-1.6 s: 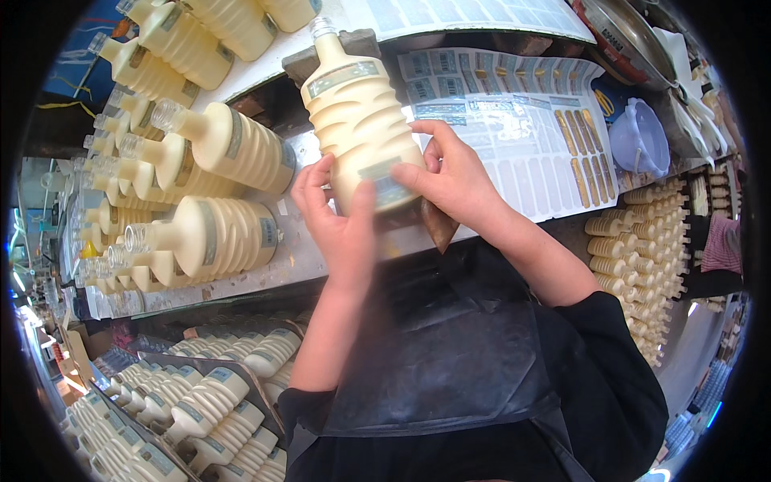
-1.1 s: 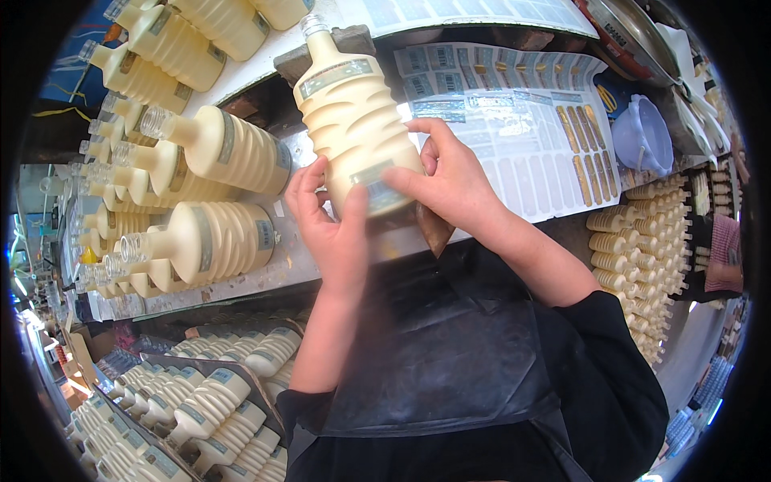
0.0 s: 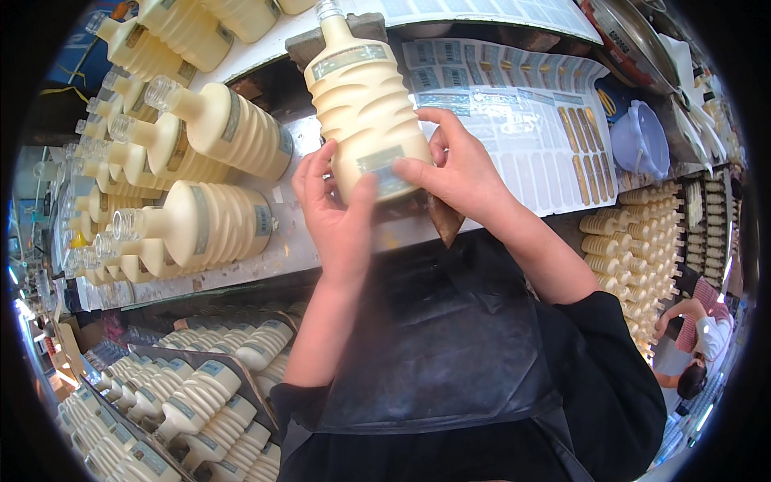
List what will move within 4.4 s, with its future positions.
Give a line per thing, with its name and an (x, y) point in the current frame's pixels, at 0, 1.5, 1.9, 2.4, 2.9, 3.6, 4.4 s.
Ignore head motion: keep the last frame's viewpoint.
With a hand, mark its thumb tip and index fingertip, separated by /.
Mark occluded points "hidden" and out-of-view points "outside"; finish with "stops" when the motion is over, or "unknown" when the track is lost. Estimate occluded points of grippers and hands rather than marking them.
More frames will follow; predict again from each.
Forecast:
brown flat scraper: (445, 221) (396, 160) (395, 168) (445, 210) (458, 224) (432, 143) (385, 177)
left hand: (369, 179)/(332, 145) (370, 168)/(324, 139) (368, 164)/(328, 136) (365, 159)/(330, 134) (373, 169)/(332, 141) (345, 151)/(330, 137) (336, 171)/(326, 148)
right hand: (397, 168)/(418, 120) (411, 172)/(409, 137) (441, 177)/(431, 167) (409, 142)/(426, 120) (406, 183)/(425, 131) (430, 149)/(424, 123) (391, 188)/(379, 169)

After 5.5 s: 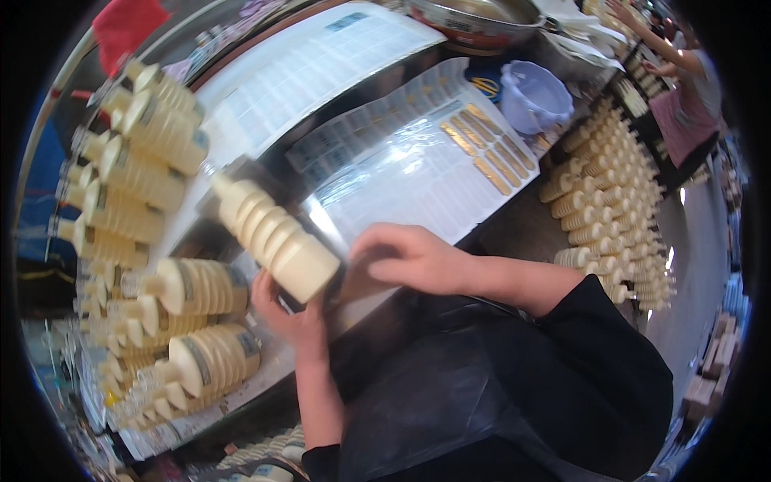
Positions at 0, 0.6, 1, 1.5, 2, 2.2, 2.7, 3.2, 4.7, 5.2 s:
brown flat scraper: (359, 281) (441, 270) (484, 263) (390, 279) (310, 219) (311, 221) (308, 228) (305, 230) (315, 222) (278, 171)
gold strip label: (492, 176) (490, 179) (431, 222) (310, 249) (245, 209) (246, 209) (246, 209) (246, 211) (251, 211) (253, 211)
left hand: (319, 281)/(268, 269) (309, 288)/(268, 267) (398, 259)/(387, 239) (298, 261)/(290, 261) (235, 228)/(237, 233) (222, 226)/(218, 225) (230, 218)/(223, 214) (233, 211)/(227, 214) unknown
right hand: (370, 270)/(353, 258) (506, 208)/(500, 194) (446, 229)/(430, 231) (331, 251)/(315, 239) (261, 191)/(273, 193) (261, 191)/(276, 191) (259, 196)/(272, 193) (259, 199)/(270, 195) (260, 189)/(263, 189) (272, 159)/(266, 162)

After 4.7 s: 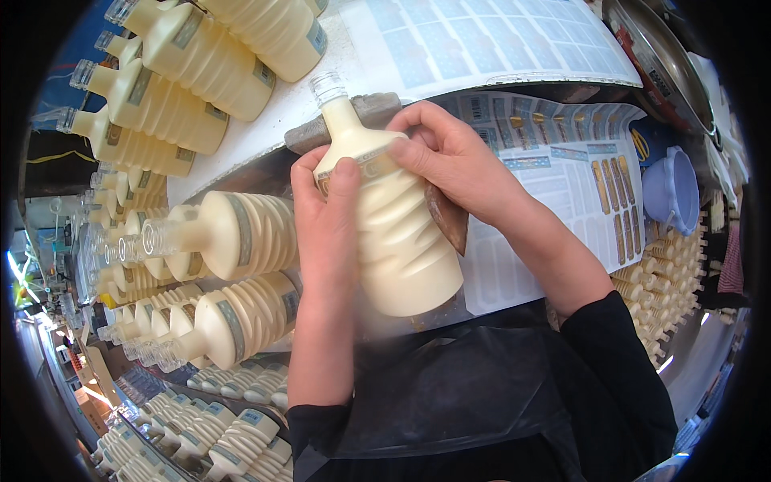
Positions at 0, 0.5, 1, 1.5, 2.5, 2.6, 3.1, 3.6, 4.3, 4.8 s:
brown flat scraper: (448, 221) (430, 135) (425, 181) (453, 217) (453, 218) (454, 219) (382, 179) (402, 149) (426, 114) (411, 112)
gold strip label: (366, 165) (367, 165) (365, 166) (369, 169) (375, 166) (375, 167) (378, 164) (385, 158) (376, 168) (367, 169)
right hand: (392, 143)/(390, 140) (430, 116)/(415, 112) (422, 152)/(413, 138) (394, 155)/(397, 136) (396, 154)/(400, 138) (397, 154)/(400, 137) (417, 184)/(398, 170) (359, 254)/(324, 236) (433, 107)/(433, 77) (419, 107)/(419, 78)

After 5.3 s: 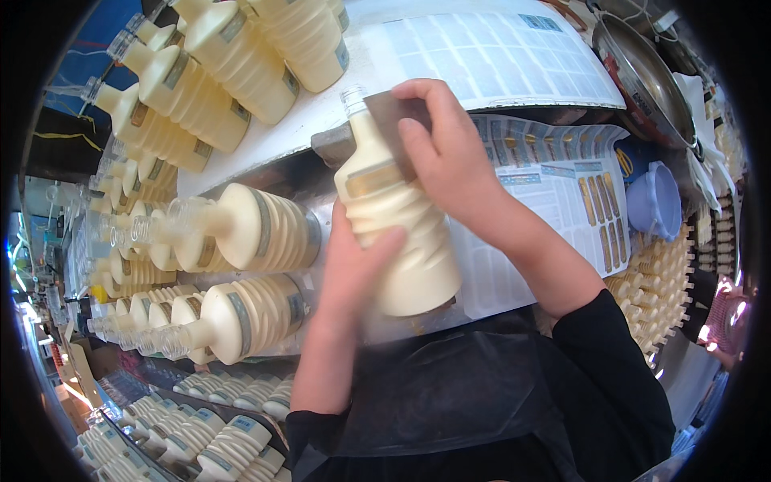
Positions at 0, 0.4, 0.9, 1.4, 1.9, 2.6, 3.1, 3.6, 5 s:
brown flat scraper: (396, 129) (342, 123) (399, 124) (425, 120) (469, 120) (515, 123) (529, 269) (566, 261) (640, 112)
gold strip label: (377, 178) (380, 176) (383, 173) (377, 175) (377, 174) (378, 173) (363, 177) (356, 171) (362, 173)
left hand: (402, 227)/(367, 187) (429, 217)/(366, 174) (379, 191)/(374, 173) (327, 178)/(363, 174) (399, 230)/(333, 181) (394, 230)/(333, 180) (386, 255)/(328, 206) (378, 247)/(327, 205) (385, 249)/(330, 210)
right hand: (407, 118)/(403, 90) (364, 147)/(351, 110) (406, 123)/(399, 95) (436, 122)/(436, 91) (387, 213)/(377, 195) (525, 95)/(513, 101) (515, 227)/(510, 211) (564, 215)/(562, 195) (656, 51)/(649, 45)

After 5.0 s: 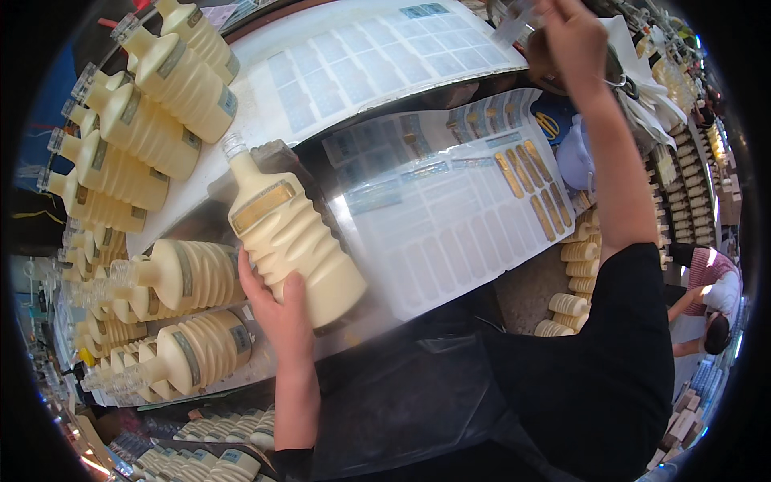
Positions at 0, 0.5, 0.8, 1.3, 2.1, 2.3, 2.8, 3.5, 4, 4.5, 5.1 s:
brown flat scraper: (543, 65) (558, 76) (566, 82) (403, 330) (403, 312) stops
gold strip label: (263, 207) (270, 207) (273, 197) (269, 192) stops
pale translucent label with crest: (516, 24) (524, 33) (529, 39) (324, 293) (328, 290) stops
left hand: (294, 272)/(245, 246) (292, 280)/(247, 249) (292, 285)/(258, 258) (274, 302)/(269, 271) (294, 298)/(273, 271) stops
right hand: outside (560, 31)/(566, 35) (529, 21)/(531, 20) (352, 276)/(350, 278) (350, 271)/(348, 243) stops

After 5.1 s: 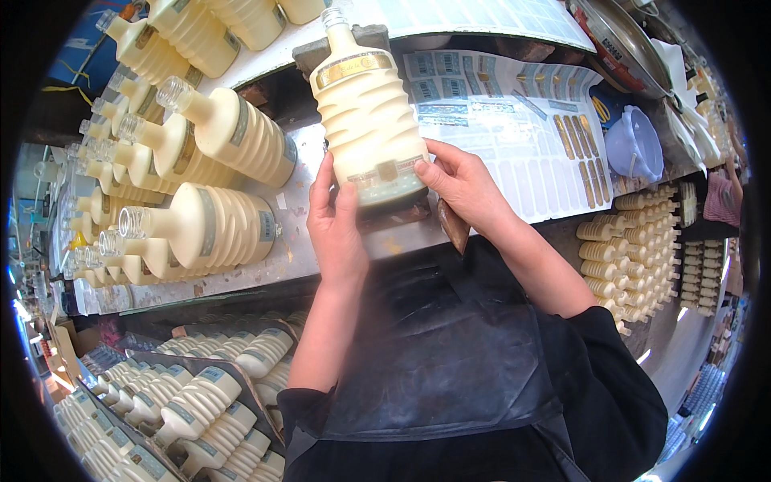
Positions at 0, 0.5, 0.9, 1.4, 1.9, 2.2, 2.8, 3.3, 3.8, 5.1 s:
brown flat scraper: (453, 224) (462, 221) (467, 210) (473, 219) (459, 230) (447, 231) (449, 230) (444, 162) (373, 221) (389, 198)
pale translucent label with crest: (387, 180) (392, 178) (409, 173) (389, 180) (378, 186) (377, 187) (377, 187) (385, 181) (389, 180) (402, 170)
left hand: (349, 183)/(331, 154) (394, 206)/(335, 160) (405, 197)/(344, 158) (382, 204)/(331, 164) (356, 204)/(322, 165) (335, 184)/(326, 166) (338, 184)/(326, 167) (362, 185)/(327, 158) (339, 183)/(329, 154) (383, 200)/(340, 156)
right hand: (414, 165)/(409, 148) (429, 155)/(415, 144) (446, 142)/(426, 157) (451, 148)/(422, 156) (427, 157)/(407, 146) (412, 169)/(412, 153) (412, 170)/(414, 152) (437, 144)/(433, 128) (412, 214)/(400, 201) (416, 227)/(402, 219)

